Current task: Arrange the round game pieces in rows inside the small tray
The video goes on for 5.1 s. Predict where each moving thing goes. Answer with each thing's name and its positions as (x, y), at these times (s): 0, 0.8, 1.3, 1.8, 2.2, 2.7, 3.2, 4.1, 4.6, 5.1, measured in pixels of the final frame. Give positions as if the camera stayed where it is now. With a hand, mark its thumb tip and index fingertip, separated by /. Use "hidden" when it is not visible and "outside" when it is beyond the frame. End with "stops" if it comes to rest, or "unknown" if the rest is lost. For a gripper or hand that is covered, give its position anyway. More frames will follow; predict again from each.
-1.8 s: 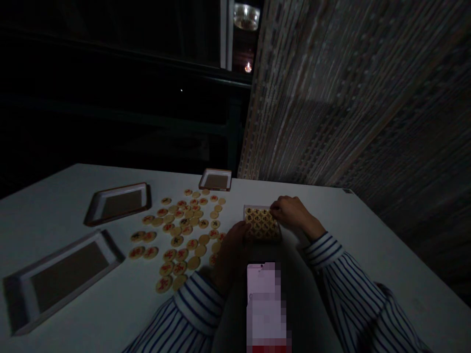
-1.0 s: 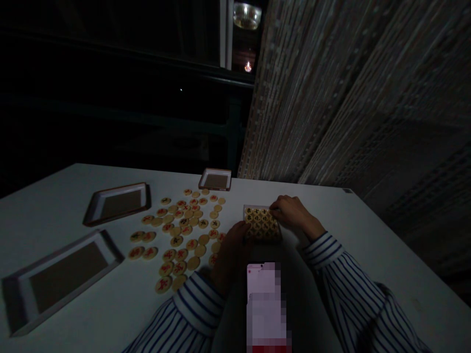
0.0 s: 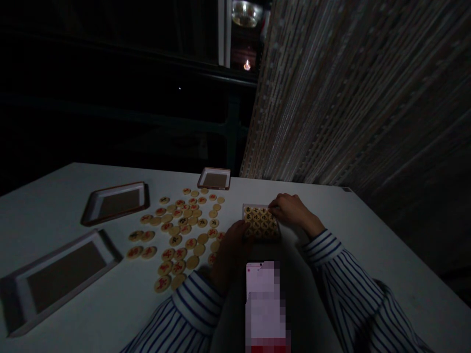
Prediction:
left hand: (249, 235)/(252, 224) (250, 234)/(252, 223) (250, 235)/(252, 224) (250, 235)/(252, 224) (249, 235)/(251, 224) (246, 238)/(249, 227) (247, 239)/(252, 228) (247, 239)/(252, 230) (246, 239)/(251, 229) (242, 233)/(243, 233)
right hand: (272, 209)/(271, 208) (265, 209)/(267, 211) (263, 211)/(264, 210) (264, 210)/(265, 210) (276, 212)/(275, 212) (280, 243)/(276, 226) (281, 241)/(276, 228) (280, 241)/(275, 230) (280, 241)/(275, 230) (290, 230)/(289, 234)

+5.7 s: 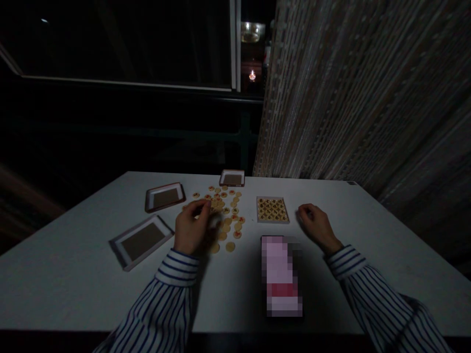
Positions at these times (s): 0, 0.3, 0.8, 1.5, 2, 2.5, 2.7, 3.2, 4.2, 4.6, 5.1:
round wooden game piece with red character: (238, 234) (238, 234) hidden hidden (240, 226) (239, 221) (246, 220) (263, 211) (269, 213) (270, 213) (281, 210)
left hand: (212, 204)/(213, 203) (212, 211)/(213, 212) (238, 233)/(235, 228) (238, 234)/(236, 232) (241, 228)/(239, 224) (245, 225)/(239, 219) (252, 224)/(247, 216) (268, 213)/(262, 209) (267, 213)/(267, 210) (268, 213)/(267, 212) (263, 216)/(262, 212)
right hand: (300, 211)/(297, 210) (295, 212)/(292, 210) (261, 221)/(258, 221) (263, 226)/(260, 228) (266, 223)/(263, 225) (270, 220)/(266, 220) (271, 220)/(267, 220) (277, 214)/(274, 215) (270, 219)/(268, 211) (270, 220)/(268, 211) (282, 217)/(281, 209)

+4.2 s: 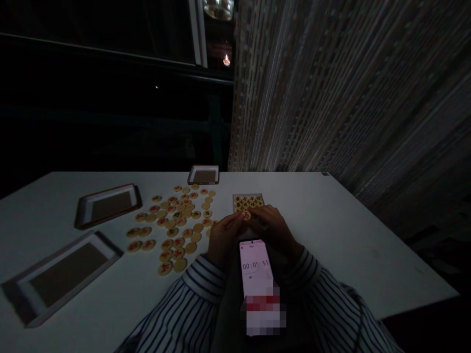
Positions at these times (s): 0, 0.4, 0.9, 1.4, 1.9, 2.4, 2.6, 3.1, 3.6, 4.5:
round wooden game piece with red character: (247, 216) (248, 216) (261, 211) (265, 210) (264, 214) stops
left hand: (244, 216)/(244, 212) (246, 217)/(245, 214) (240, 219)/(240, 214) (237, 223)/(238, 215) (238, 225)/(241, 217) stops
right hand: (248, 223)/(246, 213) (249, 223)/(246, 213) (261, 218)/(260, 209) (265, 216)/(264, 208) (265, 217)/(263, 211) stops

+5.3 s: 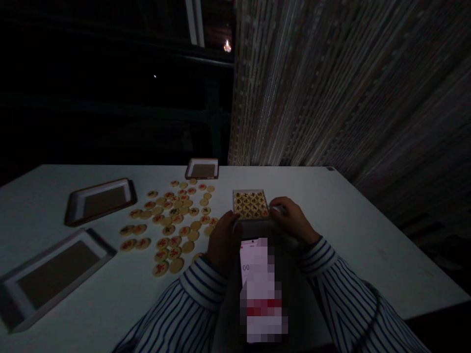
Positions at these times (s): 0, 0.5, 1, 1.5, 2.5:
left hand: (238, 224)/(238, 215) (218, 211)/(217, 203) (187, 205)/(189, 200) (193, 215)/(196, 209) (194, 221)/(200, 213)
right hand: (272, 210)/(270, 207) (279, 203)/(276, 203) (275, 206)/(272, 206) (267, 206)/(263, 201) (217, 229)/(215, 221)

